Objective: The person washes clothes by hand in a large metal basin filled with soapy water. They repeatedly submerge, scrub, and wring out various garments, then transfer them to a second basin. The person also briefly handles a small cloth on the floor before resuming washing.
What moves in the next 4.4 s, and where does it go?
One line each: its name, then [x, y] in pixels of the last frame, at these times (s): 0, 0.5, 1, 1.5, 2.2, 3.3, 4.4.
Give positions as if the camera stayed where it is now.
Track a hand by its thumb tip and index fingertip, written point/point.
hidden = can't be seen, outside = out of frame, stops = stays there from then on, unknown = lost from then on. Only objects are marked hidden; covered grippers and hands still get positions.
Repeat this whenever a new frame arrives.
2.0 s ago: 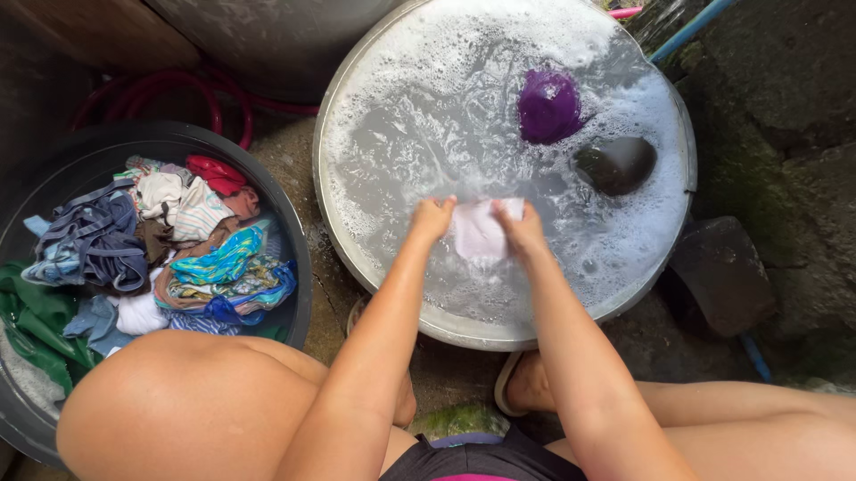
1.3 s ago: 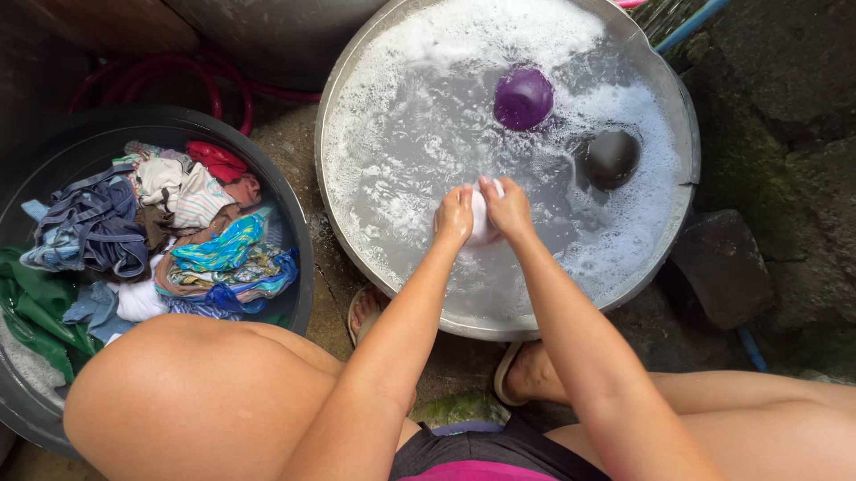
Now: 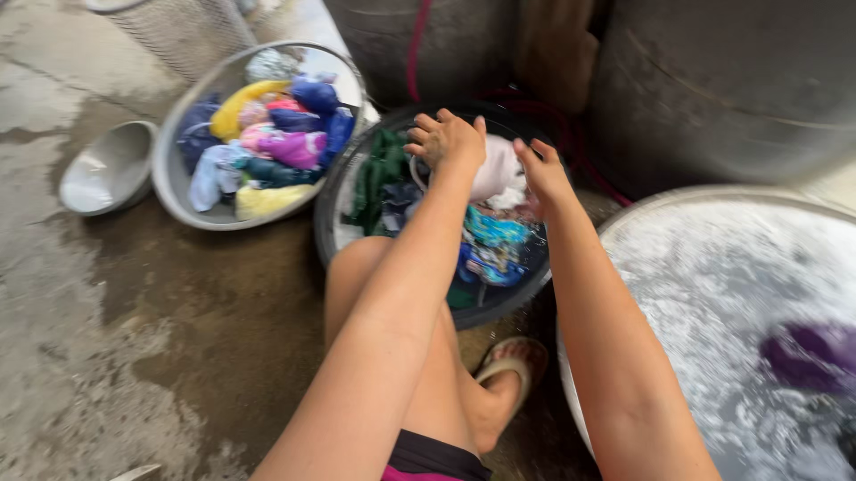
pale pink bra: [492, 166] [615, 120] stops
purple bra: [811, 357] [811, 357] [771, 226] [753, 281] [752, 233] [706, 251] [652, 267]
left hand: [483, 118]/[446, 117] [658, 226]/[649, 206] [693, 234]/[657, 226] [695, 242]/[678, 255] [691, 208]/[679, 232] [656, 238]/[634, 232] [621, 260]/[601, 248]
right hand: [518, 145]/[535, 147] [721, 303]/[734, 311] [707, 263]/[708, 261] [724, 273]/[734, 286] [724, 207]/[711, 228] [713, 236]/[715, 250] [654, 255]/[669, 255]

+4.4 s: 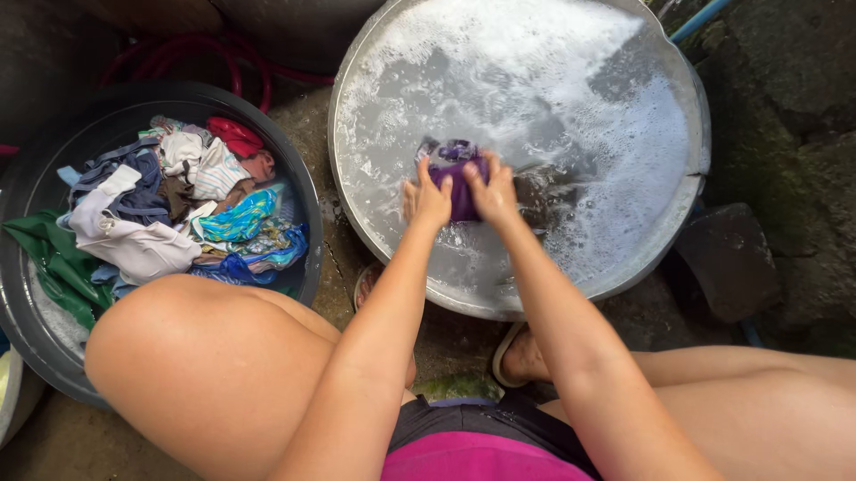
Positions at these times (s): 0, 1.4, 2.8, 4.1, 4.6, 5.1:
purple bra: [457, 187] [319, 219] [239, 279] stops
dark olive-brown bra: [538, 200] [538, 200] [526, 269] [502, 256] [520, 223] [498, 249]
left hand: [449, 178]/[430, 172] [332, 143]/[267, 128] [522, 214]/[509, 234] [479, 235]/[472, 244] [509, 200]/[513, 211] [479, 230]/[471, 238]
right hand: [468, 164]/[486, 153] [361, 158]/[382, 153] [520, 268]/[529, 219] [515, 241]/[524, 241] [533, 185]/[538, 192] [501, 233]/[504, 228]

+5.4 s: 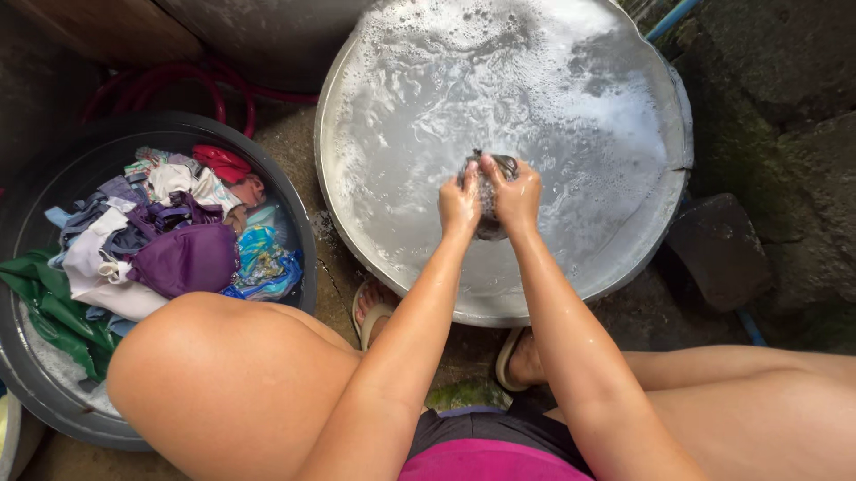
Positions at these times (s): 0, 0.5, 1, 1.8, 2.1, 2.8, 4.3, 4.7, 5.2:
dark olive-brown bra: [488, 195] [484, 218] [498, 153] [259, 219] [166, 272] [362, 346] stops
left hand: [474, 164]/[474, 184] [466, 210]/[453, 212] [485, 121]/[481, 148] [238, 153]/[277, 166] [228, 256]/[193, 213] [236, 277]/[177, 260] outside outside [511, 454]/[506, 455]
right hand: [482, 161]/[495, 174] [489, 199]/[505, 205] [503, 111]/[511, 120] [281, 164]/[305, 148] [259, 237]/[282, 187] [234, 302]/[243, 275] outside outside [497, 433]/[509, 420]

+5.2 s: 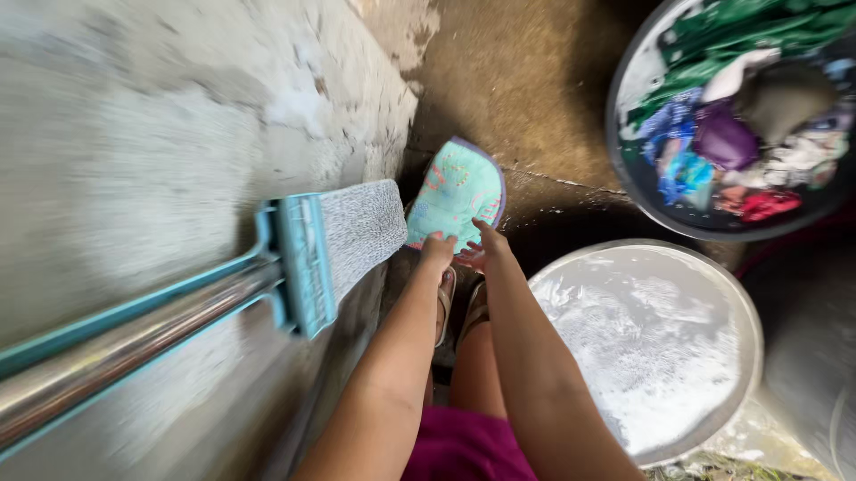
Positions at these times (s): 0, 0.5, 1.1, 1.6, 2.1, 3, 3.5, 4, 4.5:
low stool with turquoise cloth pad: [457, 196] [449, 188] outside hidden hidden outside outside hidden hidden
left hand: [457, 238]/[442, 235] [427, 240]/[422, 241] [418, 49]/[381, 30] outside outside [277, 98]/[287, 109] outside/[262, 14] outside unknown
right hand: [474, 222]/[473, 231] [482, 222]/[452, 229] [483, 46]/[478, 51] outside outside [339, 39]/[359, 98] outside outside unknown

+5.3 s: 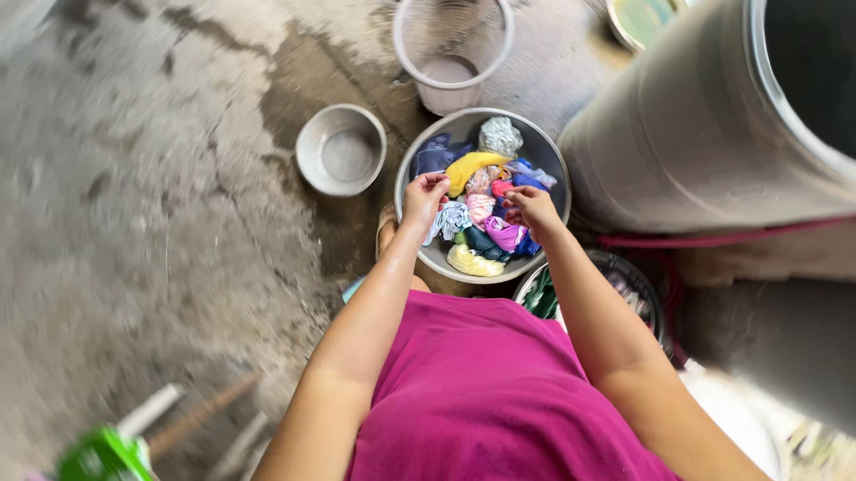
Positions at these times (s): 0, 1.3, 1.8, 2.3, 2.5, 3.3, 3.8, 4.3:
low stool with turquoise cloth pad: [353, 290] [353, 290] [353, 290] [353, 290] [420, 256] [396, 272] [385, 258] [385, 258]
left hand: [447, 181]/[447, 180] [465, 191]/[469, 189] [413, 222]/[417, 222] [380, 262]/[382, 254] [386, 265]/[389, 244] [388, 255]/[394, 232] [401, 204]/[404, 181] [428, 174]/[427, 152]
right hand: [508, 193]/[506, 194] [510, 238]/[508, 237] [451, 279]/[450, 281] [417, 298]/[421, 305] [429, 291]/[447, 308] [414, 289]/[435, 304] [426, 234]/[428, 233] [460, 202]/[461, 204]

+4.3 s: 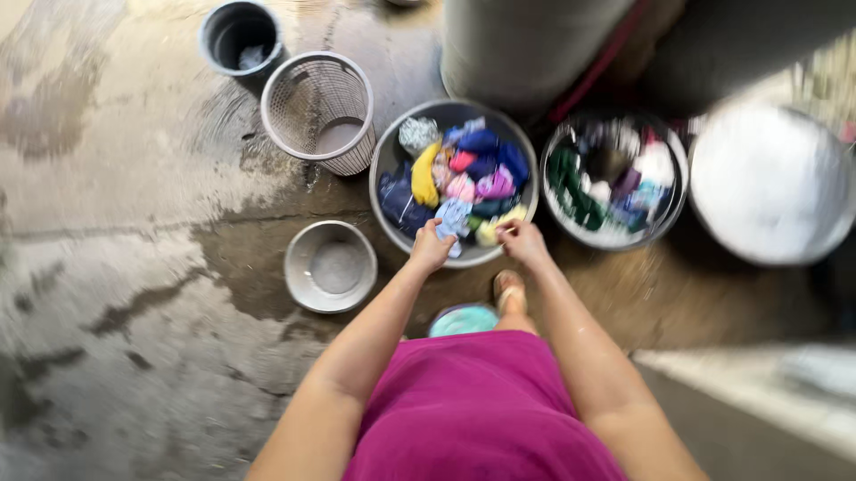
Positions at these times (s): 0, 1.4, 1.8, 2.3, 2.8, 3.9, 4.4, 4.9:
light blue garment: [453, 219] [453, 219] [448, 221] [449, 218] [446, 187] [451, 168] stops
navy garment with pale stripe: [401, 200] [401, 200] [401, 200] [401, 200] [401, 200] [429, 209] [450, 206] [454, 210]
left hand: [455, 235]/[436, 219] [451, 240]/[442, 232] [453, 232]/[442, 220] [443, 217]/[440, 212] [427, 180]/[422, 169] [418, 207]/[410, 210] [442, 188]/[436, 183] [414, 173]/[411, 173]
right hand: [498, 232]/[499, 231] [467, 232]/[467, 229] [454, 221]/[459, 207] [447, 205]/[447, 205] [448, 180]/[455, 165] [443, 187]/[444, 186] [469, 184]/[469, 182] [485, 164]/[487, 168]

